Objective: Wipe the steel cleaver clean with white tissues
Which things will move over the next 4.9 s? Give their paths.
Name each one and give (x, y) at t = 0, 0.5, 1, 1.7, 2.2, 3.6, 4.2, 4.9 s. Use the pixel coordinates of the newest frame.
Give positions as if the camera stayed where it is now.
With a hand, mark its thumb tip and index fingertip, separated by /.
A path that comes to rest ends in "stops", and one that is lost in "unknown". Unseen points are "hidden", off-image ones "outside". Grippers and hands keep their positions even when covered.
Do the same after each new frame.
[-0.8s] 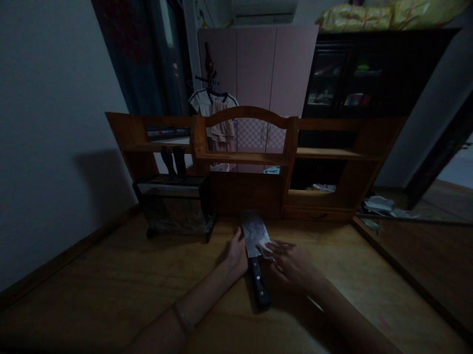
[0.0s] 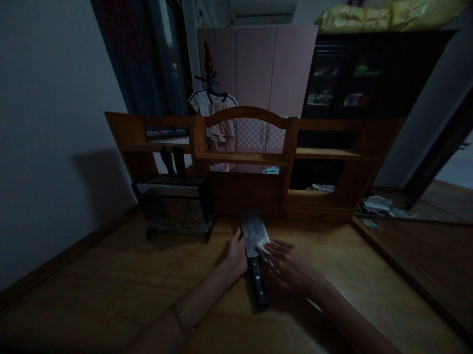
steel cleaver with black handle: (253, 252) (254, 252) (253, 251) (253, 251) (254, 251) (258, 252) (263, 257) (266, 262)
white tissue: (263, 248) (256, 244) (266, 249) (254, 233) (250, 243) (270, 238) (262, 235) (267, 225)
left hand: (244, 228)/(262, 232) (243, 229)/(260, 232) (244, 228)/(262, 231) (243, 228)/(257, 229) (244, 228)/(257, 235) (249, 225)/(269, 230) (256, 228)/(274, 233) (260, 231)/(276, 233)
right hand: (270, 270)/(259, 253) (268, 266)/(255, 248) (270, 266)/(262, 255) (265, 258)/(252, 238) (261, 264)/(248, 244) (274, 250)/(266, 237) (267, 253)/(258, 234) (273, 246)/(263, 229)

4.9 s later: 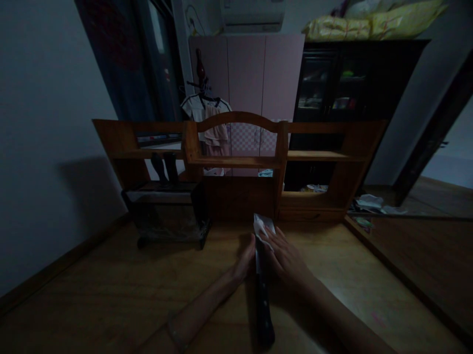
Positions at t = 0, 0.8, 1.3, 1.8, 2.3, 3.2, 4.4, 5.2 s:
steel cleaver with black handle: (261, 266) (260, 264) (262, 264) (260, 264) (261, 264) (263, 269) (272, 291) (273, 291)
white tissue: (261, 228) (262, 229) (280, 230) (254, 233) (273, 229) (272, 228) (261, 225) (276, 224)
left hand: (255, 235)/(271, 236) (253, 235)/(266, 232) (254, 234)/(270, 236) (252, 235)/(266, 233) (252, 232)/(270, 234) (269, 259)/(272, 245) (270, 261)/(274, 255) (270, 262)/(273, 257)
right hand: (267, 250)/(257, 233) (268, 249)/(259, 231) (279, 240)/(274, 226) (263, 253)/(254, 233) (274, 242)/(269, 228) (274, 243)/(269, 230) (269, 246)/(261, 228) (277, 239)/(273, 225)

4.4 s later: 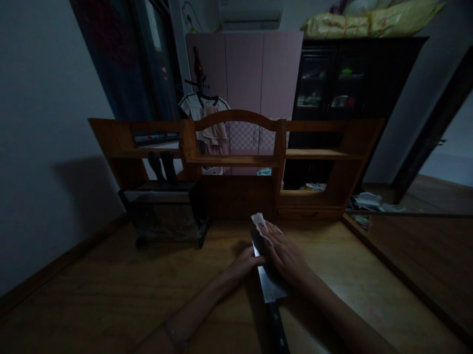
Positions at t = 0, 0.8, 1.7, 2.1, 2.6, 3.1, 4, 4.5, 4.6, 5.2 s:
steel cleaver with black handle: (271, 289) (272, 289) (270, 288) (270, 287) (270, 287) (273, 303) (273, 305) (270, 295) (266, 286) (262, 281)
white tissue: (259, 223) (275, 222) (263, 229) (273, 226) (257, 231) (259, 224) (260, 231) (277, 217) (277, 217) (254, 231)
left hand: (269, 260)/(273, 254) (269, 260)/(272, 256) (268, 260)/(271, 254) (268, 259)/(271, 254) (270, 262)/(272, 255) (274, 277)/(274, 275) (274, 278)/(276, 275) (271, 266)/(274, 260) (267, 257)/(270, 251) (268, 256)/(264, 238)
right hand: (268, 245)/(260, 227) (276, 237)/(272, 224) (269, 246)/(261, 231) (275, 239)/(268, 225) (263, 250)/(255, 235) (268, 245)/(259, 228) (267, 245)/(257, 232) (283, 233)/(275, 217) (282, 233)/(275, 216) (262, 250)/(254, 233)

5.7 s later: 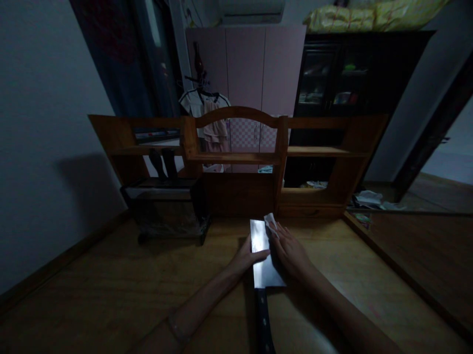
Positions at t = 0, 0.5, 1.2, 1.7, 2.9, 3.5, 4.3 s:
steel cleaver with black handle: (264, 276) (263, 276) (257, 267) stops
white tissue: (271, 223) (267, 221) (260, 217) (256, 227) (266, 227) (257, 235) (245, 244)
left hand: (269, 251)/(264, 230) (253, 231)/(263, 230) (248, 228)/(263, 228) (246, 226)/(262, 227) (244, 227)/(260, 228) (244, 227)/(261, 230) (245, 234)/(256, 236)

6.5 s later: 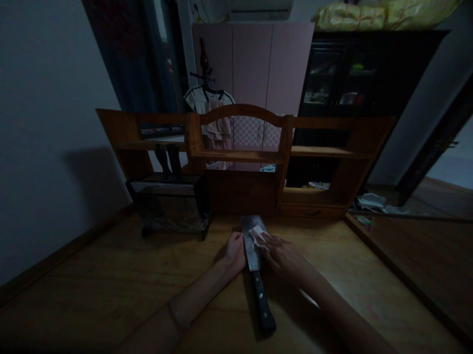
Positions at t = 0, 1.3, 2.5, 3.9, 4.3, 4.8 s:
white tissue: (258, 236) (273, 223) (260, 227) (248, 243) (260, 237) (249, 241)
right hand: (265, 252)/(255, 241) (274, 236)/(269, 229) (268, 243)/(257, 232) (260, 256)/(246, 242) (268, 248)/(263, 251) (260, 255)/(247, 243)

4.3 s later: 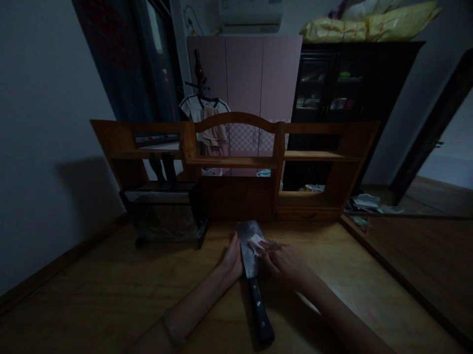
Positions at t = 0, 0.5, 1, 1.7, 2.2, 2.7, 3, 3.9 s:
white tissue: (256, 243) (245, 248) (245, 248) (246, 249) (270, 238) (244, 251) (261, 244) (255, 238)
right hand: (264, 254)/(260, 257) (257, 262)/(244, 250) unknown

